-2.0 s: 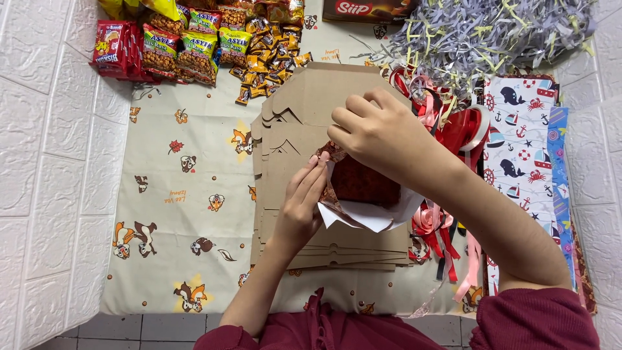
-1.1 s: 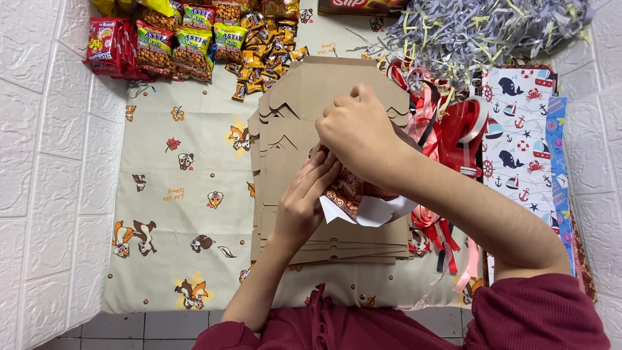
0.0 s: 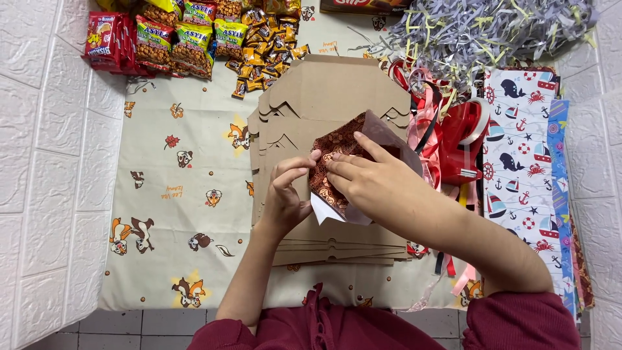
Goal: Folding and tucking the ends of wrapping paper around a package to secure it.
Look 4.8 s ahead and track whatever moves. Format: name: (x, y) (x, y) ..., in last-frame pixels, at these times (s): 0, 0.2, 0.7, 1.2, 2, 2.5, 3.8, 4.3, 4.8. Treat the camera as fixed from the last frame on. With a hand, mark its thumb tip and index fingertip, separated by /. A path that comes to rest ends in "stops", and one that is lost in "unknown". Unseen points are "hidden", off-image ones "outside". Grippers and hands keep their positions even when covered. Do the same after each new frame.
left hand: (318, 186)/(303, 172) (325, 198)/(329, 171) (336, 144)/(341, 137) (349, 144)/(350, 133) (318, 181)/(341, 170) (318, 184)/(341, 184) (321, 177)/(332, 193) (338, 220)/(338, 185) (334, 193)/(333, 194)
right hand: (356, 192)/(331, 169) (353, 180)/(335, 171) (351, 184)/(336, 176) (353, 188)/(336, 176) (368, 168)/(347, 170) (424, 197)/(427, 161) (374, 197)/(365, 183) (368, 192)/(364, 178) (371, 194)/(368, 182)

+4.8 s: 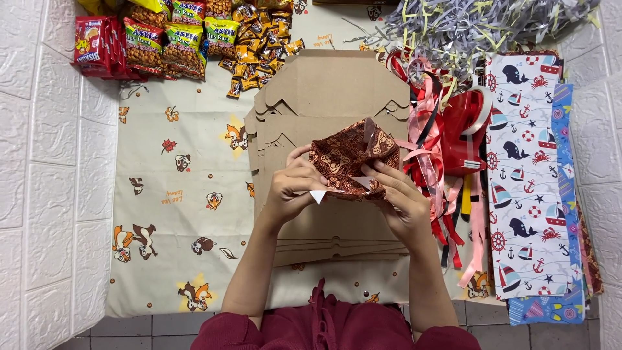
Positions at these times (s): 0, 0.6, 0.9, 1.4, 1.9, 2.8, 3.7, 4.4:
box wrapped in brown batik paper: (355, 162) (354, 166) (354, 164) (353, 160) (351, 166) (347, 162) (344, 163) (349, 184)
left hand: (331, 195)/(331, 196) (332, 184)/(331, 182) (350, 221)/(344, 192) (356, 197)/(357, 192) (365, 212)/(360, 200) (365, 219)/(350, 189) (361, 199)/(357, 200) (321, 167)/(314, 139)
right hand: (369, 195)/(365, 183) (365, 197)/(360, 182) (368, 190)/(361, 180) (358, 203)/(365, 182) (363, 196)/(357, 192) (360, 193)/(355, 192) (373, 192)/(373, 192) (369, 159)/(360, 135)

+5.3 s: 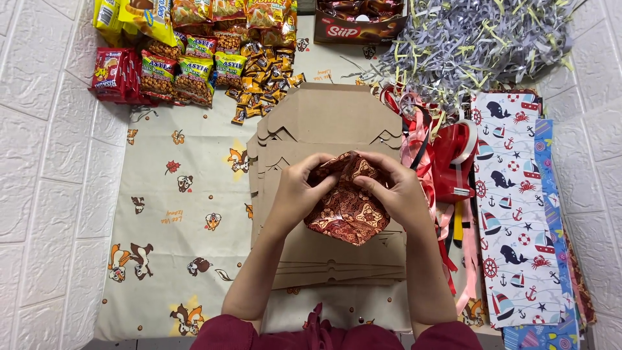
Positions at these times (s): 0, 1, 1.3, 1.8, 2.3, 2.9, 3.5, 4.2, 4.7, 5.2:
left hand: (336, 181)/(339, 163) (351, 159)/(346, 160) (354, 167)/(350, 156) (343, 174)/(341, 164) (325, 191)/(325, 168) (319, 180)/(323, 170) (319, 180)/(330, 174) (320, 182)/(330, 183) (321, 177)/(329, 170) (317, 165)/(322, 171)
right hand: (353, 183)/(355, 155) (354, 184)/(357, 169) (357, 180)/(359, 169) (353, 181)/(356, 161) (372, 179)/(371, 163) (375, 174)/(374, 155) (374, 171)/(366, 171) (376, 171)/(370, 180) (381, 167)/(373, 173) (383, 162)/(373, 166)

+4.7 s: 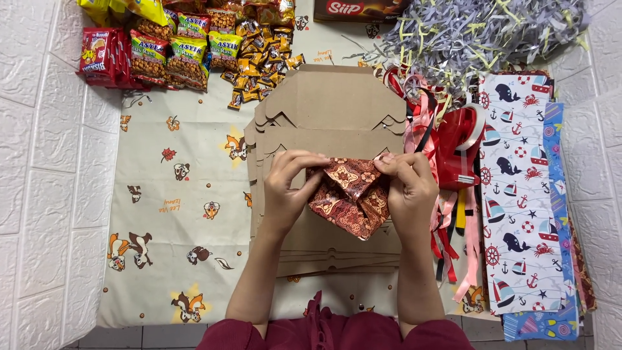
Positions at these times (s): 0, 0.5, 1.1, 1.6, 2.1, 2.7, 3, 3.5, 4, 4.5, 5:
box wrapped in brown batik paper: (351, 196) (350, 188) (352, 187) (355, 196) (357, 189) (360, 188) (362, 191) (359, 193) (356, 186) (357, 191) (355, 192)
left hand: (321, 170)/(329, 162) (317, 157)/(322, 163) (320, 165)/(324, 165) (337, 181)/(356, 168) (331, 170)/(353, 166) (331, 172)/(355, 169) (335, 176)/(356, 174) (331, 175)/(341, 147) (324, 167)/(335, 163) (326, 168)/(338, 170) (328, 167)/(338, 173)
right hand: (384, 159)/(375, 165) (386, 153)/(376, 158) (395, 152)/(383, 156) (361, 265)/(367, 198) (352, 215)/(352, 209) (355, 257)/(356, 187) (388, 172)/(379, 157) (384, 159)/(368, 163) (398, 151)/(388, 150) (404, 156)/(390, 164) (378, 169)/(342, 164)

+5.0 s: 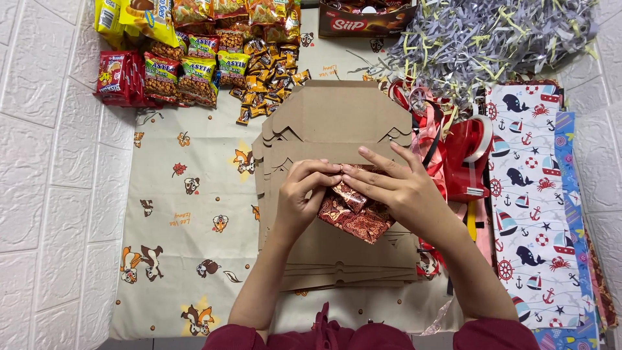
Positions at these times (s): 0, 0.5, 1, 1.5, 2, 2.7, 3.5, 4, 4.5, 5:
box wrapped in brown batik paper: (358, 201) (362, 194) (362, 197) (355, 169) (357, 163) (358, 165) (353, 169) (354, 173) stops
left hand: (331, 178)/(340, 183) (330, 173)/(341, 178) (328, 176)/(342, 179) (314, 177)/(326, 176) (375, 235)/(362, 208) (342, 190)/(339, 184) (353, 190)/(355, 188) (356, 199)/(350, 195) (353, 192)/(355, 187) (353, 192)/(356, 191)
right hand: (379, 179)/(344, 175) (422, 184)/(380, 177) (413, 180)/(386, 172) (367, 219)/(380, 188) (364, 185)/(395, 132) (376, 196)/(387, 177) (364, 193)/(360, 181) (361, 199)/(355, 190) (362, 198)/(363, 185) (362, 197)/(361, 191)

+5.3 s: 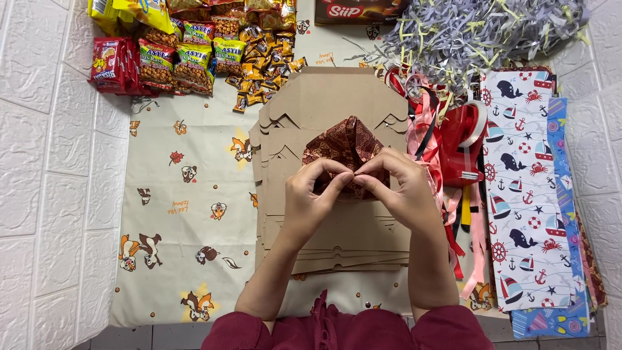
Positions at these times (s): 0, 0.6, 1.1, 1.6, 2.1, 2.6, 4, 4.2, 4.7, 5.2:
box wrapped in brown batik paper: (347, 158) (346, 161) (349, 161) (348, 164) (348, 169) stops
left hand: (351, 174)/(351, 175) (341, 162)/(323, 124) (346, 173)/(329, 135) (338, 165)/(327, 139) (336, 163)/(329, 143) (339, 169)/(334, 147) (345, 171)/(344, 147) (345, 169)/(343, 146) (348, 171)/(346, 148) (346, 170)/(340, 143)
right hand: (356, 179)/(357, 174) (357, 171)/(358, 168) (355, 163)/(360, 154) (362, 161)/(373, 159) (368, 169)/(384, 133) (362, 156)/(357, 137) (369, 156)/(371, 146) (357, 169)/(354, 159) (362, 162)/(367, 159) (353, 164)/(361, 160)

